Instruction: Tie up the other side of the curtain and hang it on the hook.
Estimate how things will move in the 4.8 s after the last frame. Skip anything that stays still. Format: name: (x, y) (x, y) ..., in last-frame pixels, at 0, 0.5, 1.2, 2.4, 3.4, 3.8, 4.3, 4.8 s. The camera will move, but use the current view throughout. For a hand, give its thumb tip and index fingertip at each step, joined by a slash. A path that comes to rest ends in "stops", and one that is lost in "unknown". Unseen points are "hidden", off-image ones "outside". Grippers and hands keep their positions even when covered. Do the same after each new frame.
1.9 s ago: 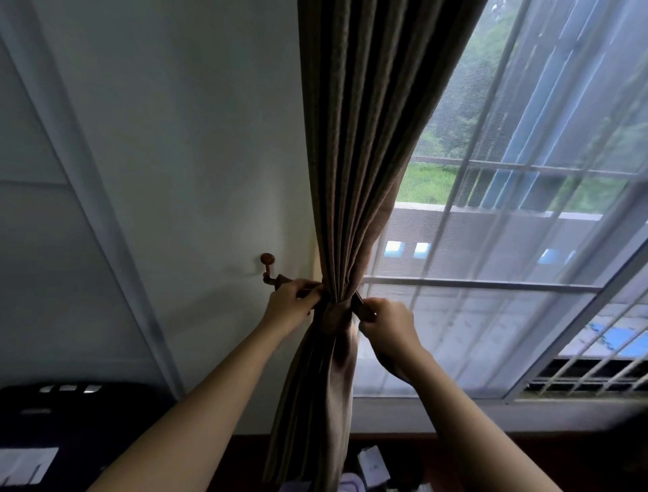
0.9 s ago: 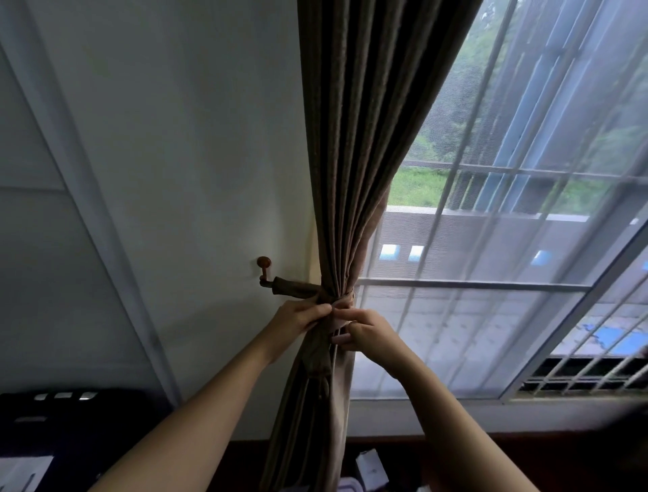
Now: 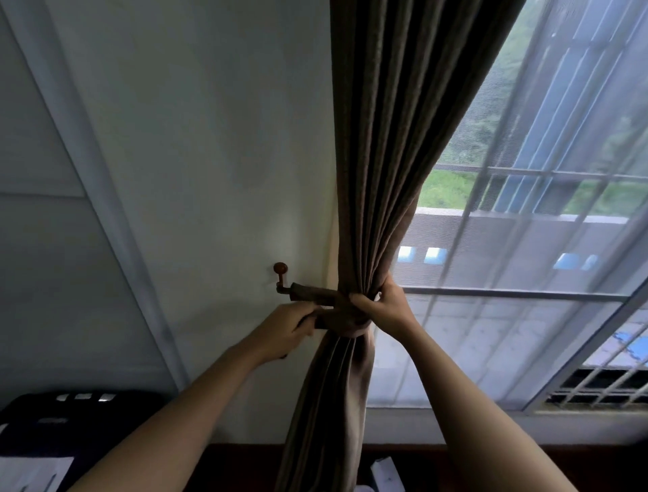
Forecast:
brown pleated curtain: (373, 231) (355, 230) (350, 236) (349, 235) (309, 239) (314, 243) (303, 248) (288, 253)
brown fabric curtain tieback: (342, 321) (311, 306) (300, 308) (304, 303) (300, 297) stops
left hand: (315, 316)/(325, 319) (279, 302)/(281, 297) (280, 286)/(275, 279) (277, 287)/(282, 291) (277, 332)/(272, 323) (291, 333)/(281, 317) (286, 368)/(287, 348) (271, 372)/(274, 361)
right hand: (352, 297)/(363, 274) (321, 292)/(348, 269) (307, 288)/(351, 263) (307, 279)/(333, 266) (292, 338)/(290, 310) (305, 332)/(301, 314) (311, 399)/(324, 342) (290, 390)/(283, 376)

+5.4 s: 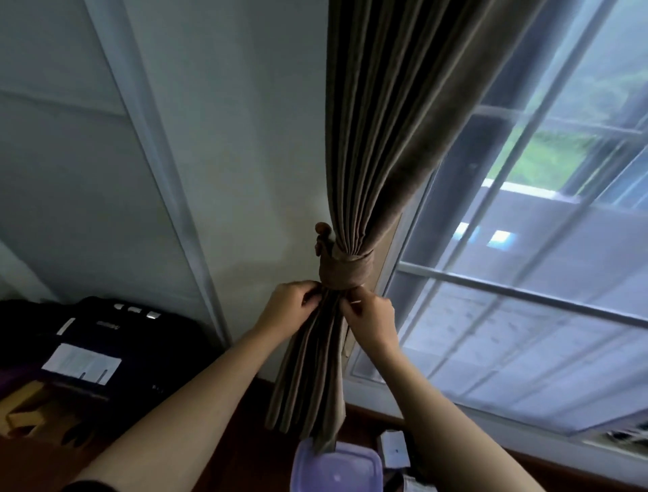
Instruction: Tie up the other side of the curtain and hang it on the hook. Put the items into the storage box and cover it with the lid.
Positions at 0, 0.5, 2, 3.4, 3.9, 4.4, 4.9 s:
brown pleated curtain: (367, 198) (383, 203) (335, 433) stops
purple plastic storage box: (337, 481) (337, 481) (337, 481) outside outside stops
purple plastic lid: (337, 475) (337, 475) (337, 475) outside outside outside outside
left hand: (317, 295)/(322, 288) (328, 297)/(323, 302) (308, 470)/(305, 455) outside outside outside outside
right hand: (343, 299)/(346, 301) (364, 304)/(367, 304) (387, 474)/(394, 457) outside outside outside outside

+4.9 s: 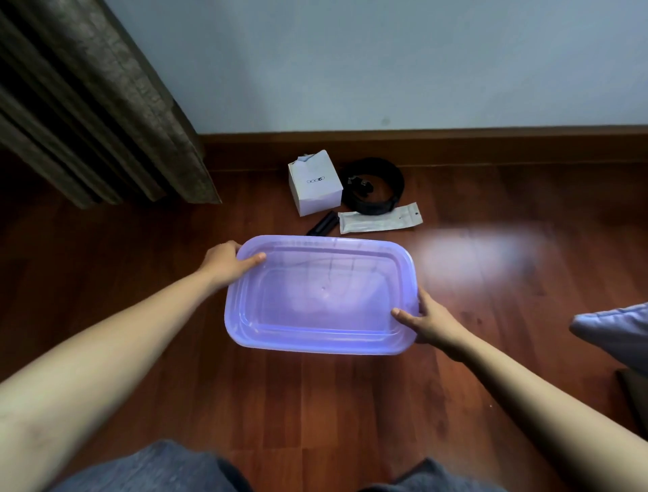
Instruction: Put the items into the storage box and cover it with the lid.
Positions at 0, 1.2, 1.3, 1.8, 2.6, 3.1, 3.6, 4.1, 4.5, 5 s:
purple plastic lid: (323, 291) (464, 256) (467, 276) (464, 292) stops
small white cardboard box: (315, 183) (315, 183) (315, 183) (315, 183) (315, 183) (315, 181) (317, 174) (287, 286) (285, 283) (284, 278)
left hand: (264, 253)/(242, 259) (300, 266)/(294, 235) (301, 267)/(295, 234) (300, 268)/(295, 232) (305, 247)/(295, 226) (299, 181)/(290, 195) (289, 189)/(300, 195) (272, 289)/(253, 273) (289, 334)/(295, 281) (363, 203)/(365, 168)
right hand: (391, 310)/(403, 282) (499, 325)/(511, 309) (495, 340)/(507, 326) (489, 354)/(495, 354) (398, 297)/(413, 260) (403, 296)/(410, 259) (406, 300)/(410, 261) (407, 303)/(408, 260) (407, 302)/(408, 260) (404, 296)/(410, 258)

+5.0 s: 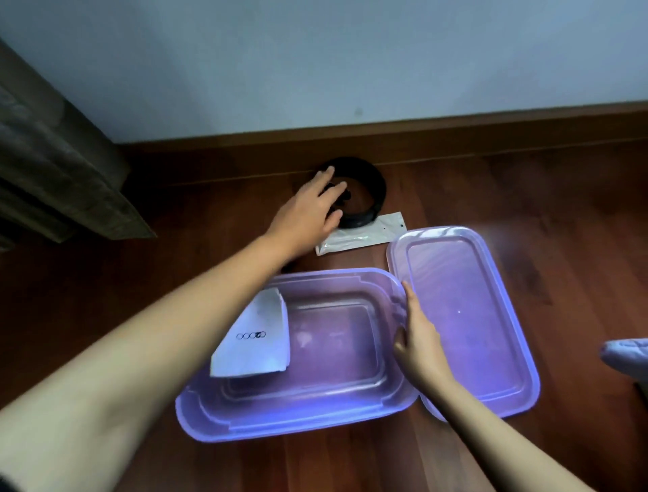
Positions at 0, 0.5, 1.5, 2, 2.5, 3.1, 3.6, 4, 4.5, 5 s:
coiled black belt: (351, 191) (351, 191) (361, 302) (349, 309) (344, 329) (337, 332) stops
small black cylindrical tool: (294, 248) (294, 248) (294, 248) (294, 248) (294, 248) (294, 248) (299, 244) (319, 230) (349, 342) (340, 341)
left hand: (340, 219)/(340, 175) (331, 222)/(339, 207) (349, 336)/(352, 297) (309, 300)/(320, 276) (314, 317)/(326, 293) (300, 320)/(307, 320) (304, 239)/(292, 234) (322, 236)/(318, 230) (338, 333)/(340, 328) (352, 239)/(352, 225)
right hand: (400, 330)/(403, 281) (400, 328)/(403, 279) (396, 283)/(393, 266) (387, 297)/(382, 285) (394, 346)/(389, 341) (388, 340)/(380, 303) (407, 330)/(411, 287) stops

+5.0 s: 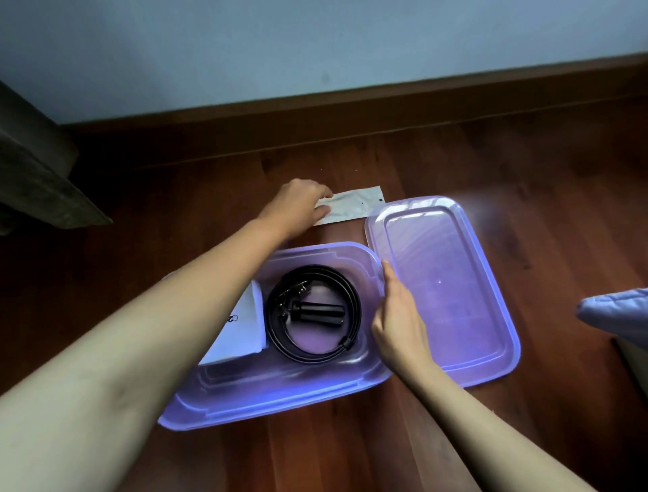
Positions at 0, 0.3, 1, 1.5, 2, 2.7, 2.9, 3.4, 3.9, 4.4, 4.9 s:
purple plastic lid: (442, 286) (442, 286) (442, 286) (442, 286) (442, 286) (434, 282) (435, 266) (446, 184) (284, 311) (283, 314) (284, 321)
flat white plastic packet: (344, 206) (342, 203) (322, 254) (320, 274) (321, 276) (313, 277) (312, 276) (311, 282) stops
left hand: (326, 214)/(327, 200) (312, 216)/(313, 205) (319, 249)/(321, 246) (302, 306)/(315, 275) (299, 310)/(311, 271) (330, 287)/(332, 289) (333, 293)/(332, 289) (248, 166)/(284, 188) (167, 298)/(145, 262) (173, 313)/(154, 285) (153, 279)/(178, 286)
right hand: (386, 302)/(387, 257) (385, 301)/(387, 256) (356, 273)/(373, 240) (344, 283)/(364, 258) (392, 270)/(387, 236) (483, 322)/(523, 369) (492, 308)/(514, 335) (510, 255)/(509, 258) (370, 252)/(377, 235) (352, 256)/(360, 236) (365, 245)/(364, 271)

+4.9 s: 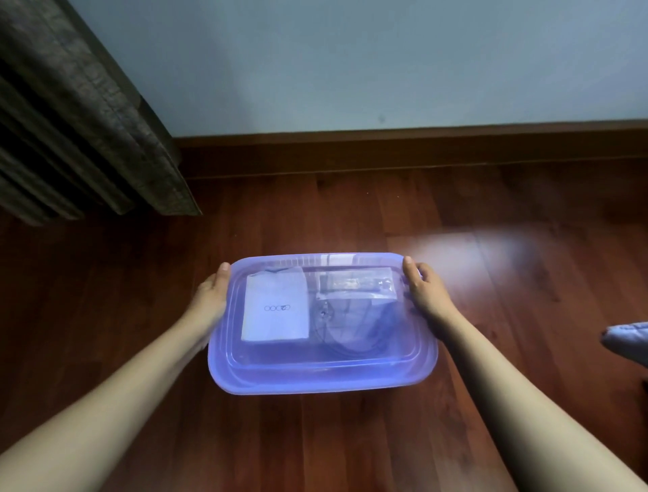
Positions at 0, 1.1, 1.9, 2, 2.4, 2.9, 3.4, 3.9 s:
purple plastic storage box: (323, 327) (322, 327) outside outside outside outside outside outside
purple plastic lid: (324, 317) (322, 315) outside outside outside outside outside outside
small white cardboard box: (276, 305) (275, 305) outside outside outside outside outside outside
coiled black belt: (356, 321) (353, 320) (68, 289) outside outside outside outside outside
flat white plastic packet: (355, 283) (354, 285) (43, 248) outside outside outside outside outside
left hand: (227, 262)/(240, 273) (219, 286)/(231, 323) outside outside outside outside outside outside
right hand: (405, 257)/(401, 281) (405, 310)/(414, 311) (113, 251)/(149, 250) (46, 254)/(92, 249) outside (6, 257)/(53, 264) outside/(38, 243) outside/(47, 245)

